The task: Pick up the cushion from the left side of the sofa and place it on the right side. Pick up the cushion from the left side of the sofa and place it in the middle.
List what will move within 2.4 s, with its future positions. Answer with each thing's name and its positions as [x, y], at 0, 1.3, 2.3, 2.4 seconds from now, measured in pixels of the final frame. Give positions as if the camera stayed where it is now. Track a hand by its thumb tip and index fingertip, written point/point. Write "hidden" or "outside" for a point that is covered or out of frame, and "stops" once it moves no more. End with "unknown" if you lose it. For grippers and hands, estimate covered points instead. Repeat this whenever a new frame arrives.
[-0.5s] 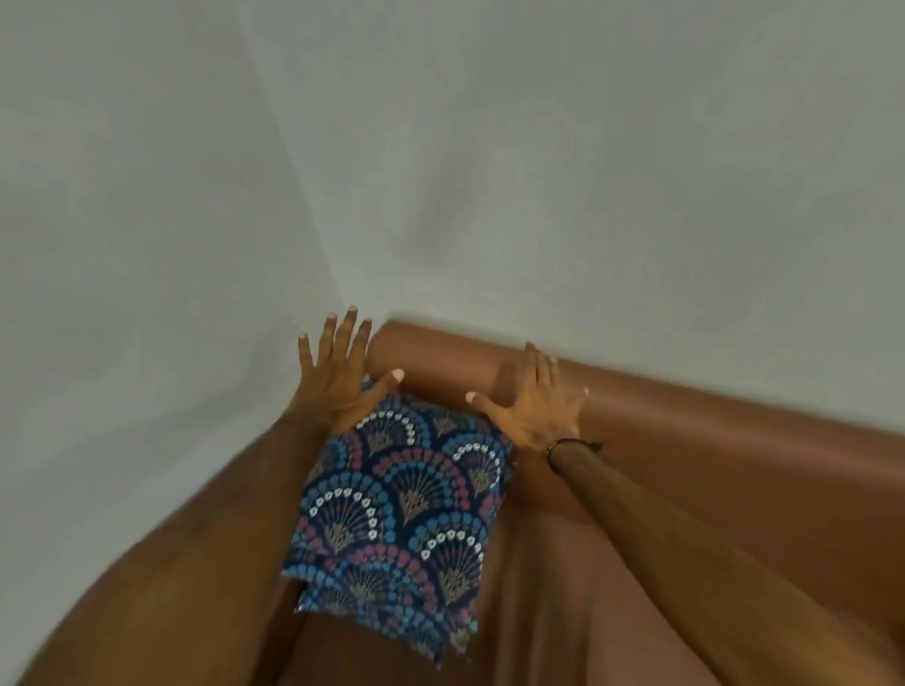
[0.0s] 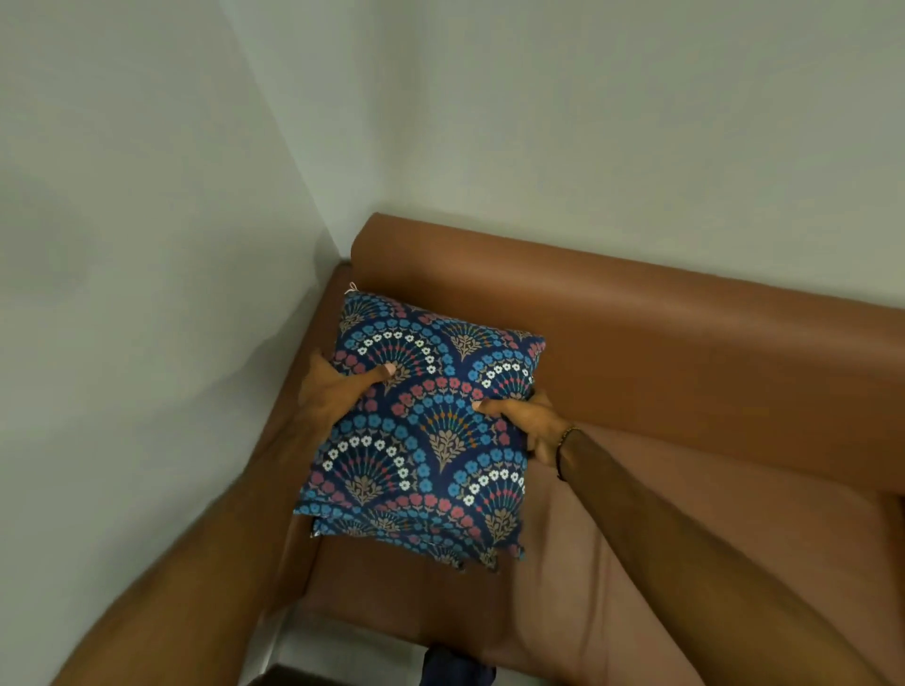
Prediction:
blue floral patterned cushion: [424, 417] outside [759, 500] [759, 500]
blue floral patterned cushion: [396, 539] hidden [438, 450] [435, 448]
left hand: [403, 367]/[344, 350] [882, 517]/[825, 461] [427, 403]/[384, 377] [425, 400]/[370, 377]
right hand: [476, 403]/[503, 394] outside [478, 435]/[483, 435] [471, 437]/[478, 434]

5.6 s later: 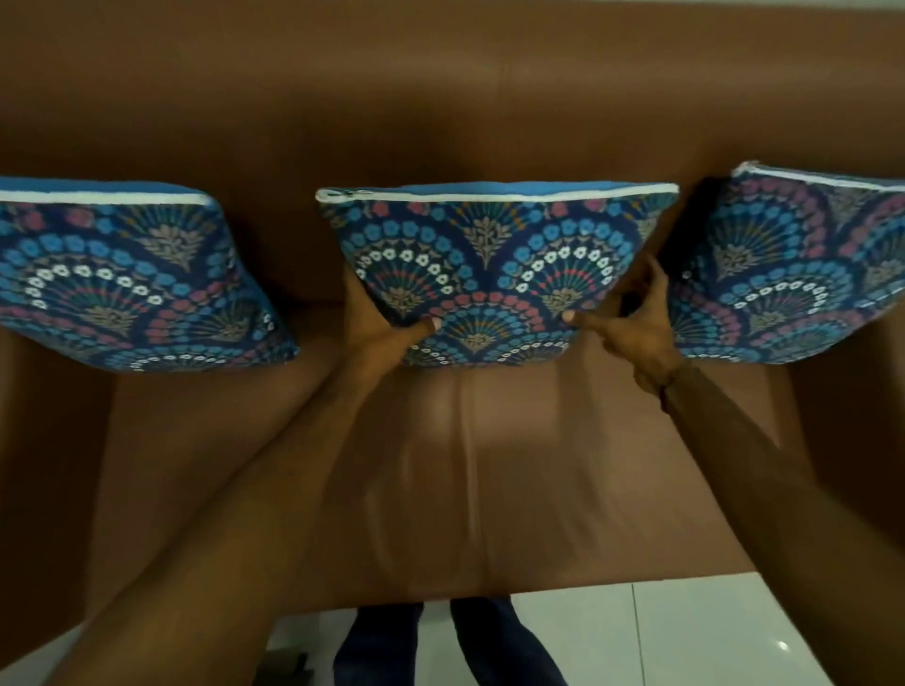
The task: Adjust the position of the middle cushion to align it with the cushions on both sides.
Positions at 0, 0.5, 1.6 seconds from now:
blue floral patterned cushion: [792, 269] [792, 269] [886, 266]
blue floral patterned cushion: [492, 273] [489, 273] [572, 277]
left hand: [437, 322]/[368, 259] [452, 321]/[383, 288] [755, 311]/[701, 256]
right hand: [563, 317]/[622, 265] [555, 320]/[606, 264] [839, 311]/[904, 265]

